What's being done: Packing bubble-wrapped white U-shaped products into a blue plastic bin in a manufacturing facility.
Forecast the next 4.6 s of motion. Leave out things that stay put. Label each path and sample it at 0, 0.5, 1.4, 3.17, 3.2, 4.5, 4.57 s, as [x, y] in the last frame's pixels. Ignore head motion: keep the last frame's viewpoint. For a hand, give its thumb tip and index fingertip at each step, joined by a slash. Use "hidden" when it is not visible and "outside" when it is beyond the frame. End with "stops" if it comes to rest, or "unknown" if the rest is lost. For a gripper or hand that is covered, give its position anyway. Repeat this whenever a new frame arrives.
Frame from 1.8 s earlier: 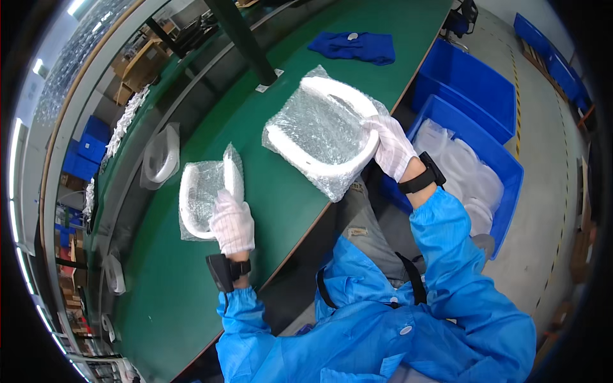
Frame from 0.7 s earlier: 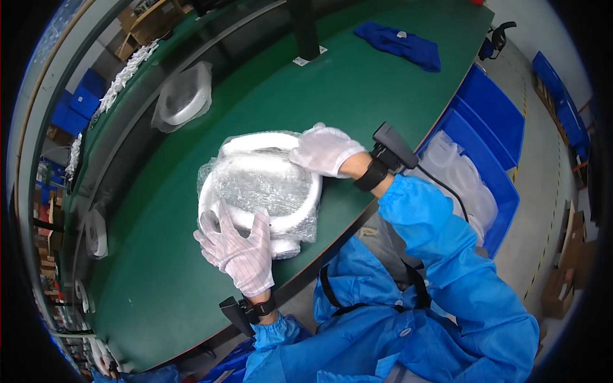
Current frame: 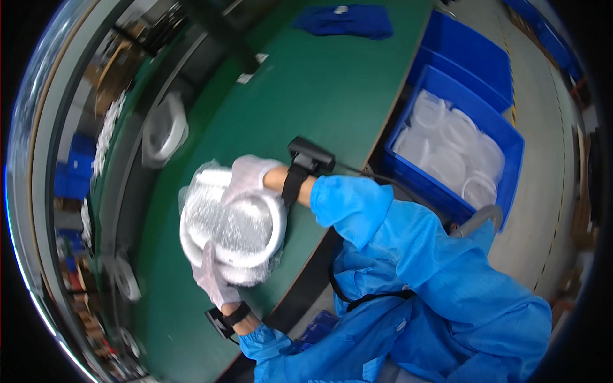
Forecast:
bubble-wrapped white U-shaped product: [239, 218] [343, 173] [494, 151] [488, 151] stops
bubble-wrapped white U-shaped product: [228, 230] [331, 166] [491, 153] stops
bubble-wrapped white U-shaped product: [165, 130] [165, 130] [165, 130] [165, 130] [165, 130] [212, 156] [217, 154]
left hand: [208, 246]/[201, 245] [288, 191]/[251, 162] [494, 147]/[496, 142] [241, 117]/[242, 112] [209, 106]/[210, 104] [226, 203]/[214, 202] [232, 200]/[221, 200]
right hand: [227, 206]/[244, 192] [348, 175]/[353, 143] [480, 159]/[478, 168] [411, 98]/[415, 90] [390, 101]/[392, 94] [244, 173]/[259, 134] [256, 172]/[270, 143]

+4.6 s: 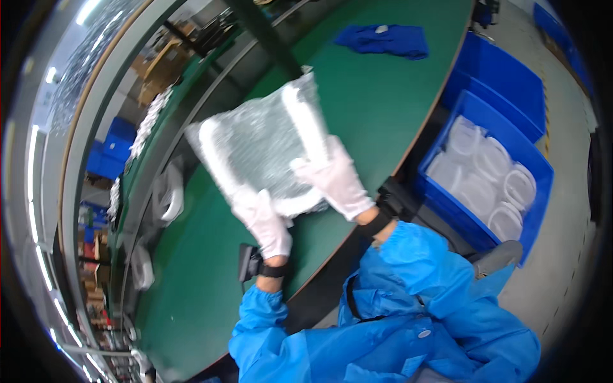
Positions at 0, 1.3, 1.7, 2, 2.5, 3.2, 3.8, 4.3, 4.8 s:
bubble-wrapped white U-shaped product: [261, 148] [299, 145] [306, 140] [283, 149] [293, 146] [352, 163] [347, 170] [349, 172] [339, 170]
bubble-wrapped white U-shaped product: [169, 193] [169, 193] [169, 193] [169, 193] [198, 151] [289, 186] [315, 184] [323, 184] [314, 179]
left hand: [267, 194]/[256, 193] [169, 180]/[164, 179] [182, 181]/[183, 180] [160, 187]/[161, 193] [186, 175]/[187, 175] [254, 161]/[257, 146] [291, 120]/[287, 106] [320, 176]/[301, 141] [307, 193]/[273, 193]
right hand: [295, 169]/[312, 146] [320, 171]/[332, 149] [336, 175]/[344, 151] [324, 177]/[332, 149] [323, 175]/[332, 146] [401, 156]/[385, 128] [386, 163]/[391, 163] [364, 139]/[373, 128] [339, 144]/[363, 139]

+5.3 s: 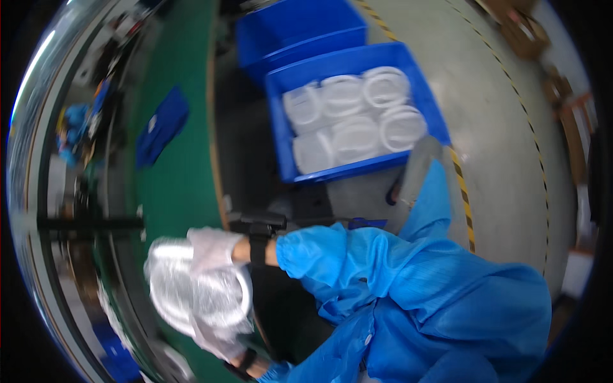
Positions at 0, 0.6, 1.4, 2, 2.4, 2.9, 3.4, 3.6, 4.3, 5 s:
bubble-wrapped white U-shaped product: [204, 285] [357, 131] [356, 148] [359, 136] stops
bubble-wrapped white U-shaped product: [193, 295] [345, 138] [355, 154] [359, 142] stops
bubble-wrapped white U-shaped product: [172, 364] [172, 364] [172, 364] [172, 364] [172, 364] [172, 364] [172, 364] [172, 364] [142, 272] [172, 325]
left hand: [205, 322]/[194, 311] [346, 145]/[344, 143] [377, 175]/[375, 173] [350, 137]/[339, 123] [362, 136]/[355, 118] [358, 134]/[347, 116] [265, 294]/[230, 288] [213, 330]/[195, 337] [144, 294]/[145, 288] [194, 347]/[199, 349]
right hand: [199, 273]/[202, 252] [370, 123]/[368, 115] [354, 135]/[350, 127] [359, 121]/[360, 112] [363, 130]/[366, 114] [367, 130]/[374, 116] [358, 234]/[355, 228] [329, 226]/[331, 225] [227, 293]/[230, 286] [182, 309]/[183, 282]

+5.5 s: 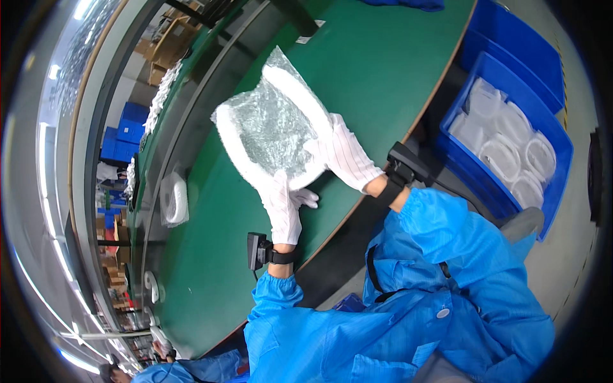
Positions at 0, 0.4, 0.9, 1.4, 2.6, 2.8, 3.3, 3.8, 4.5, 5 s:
bubble-wrapped white U-shaped product: [273, 124] [281, 122] [279, 138] [282, 132] [351, 156] [342, 152] [324, 159] [365, 154] [504, 221] [521, 176]
bubble-wrapped white U-shaped product: [173, 199] [173, 199] [182, 181] [209, 164] [332, 159] [333, 160] [321, 163] [376, 145] [513, 218] [525, 164]
left hand: [278, 174]/[289, 175] [203, 181]/[205, 180] [186, 195]/[187, 199] [191, 181]/[194, 174] [306, 153]/[259, 132] [297, 150]/[244, 139] [269, 154]/[271, 160] [304, 176]/[288, 152] [496, 221]/[488, 172] [509, 149]/[501, 133]
right hand: [309, 146]/[318, 135] [317, 148]/[315, 136] [316, 158]/[314, 149] [331, 130]/[330, 116] [384, 145]/[390, 168] [374, 142]/[374, 162] [361, 150]/[358, 169] [429, 196]/[426, 167] [498, 275]/[507, 251] [534, 197]/[529, 190]

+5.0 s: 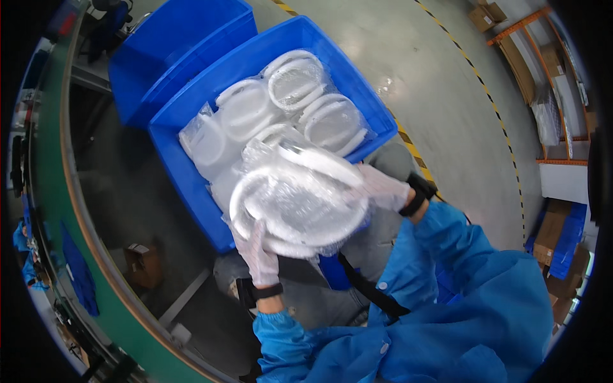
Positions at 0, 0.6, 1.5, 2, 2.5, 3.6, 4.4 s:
bubble-wrapped white U-shaped product: [305, 196] [259, 110] [247, 113] [248, 109] [250, 108] [233, 109] [233, 109]
bubble-wrapped white U-shaped product: [289, 211] [248, 116] [246, 116] [243, 114] [246, 113] [235, 112] [235, 112]
left hand: [261, 221]/[239, 204] [229, 129]/[231, 132] [232, 122]/[238, 131] [241, 131]/[240, 134] [243, 140]/[235, 136] [248, 125]/[230, 110] [243, 137]/[229, 123]
right hand: [342, 200]/[328, 178] [272, 89]/[253, 86] [249, 87]/[251, 79] [238, 104]/[235, 86] [243, 104]/[241, 87] [259, 136]/[255, 115] [279, 169]/[277, 145]

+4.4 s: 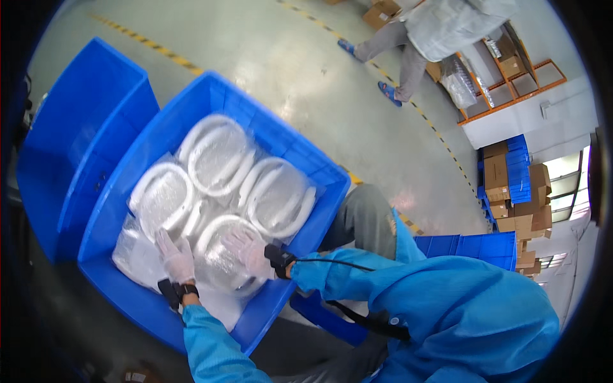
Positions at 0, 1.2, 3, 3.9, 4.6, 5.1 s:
left hand: [182, 241]/[159, 230] outside outside unknown

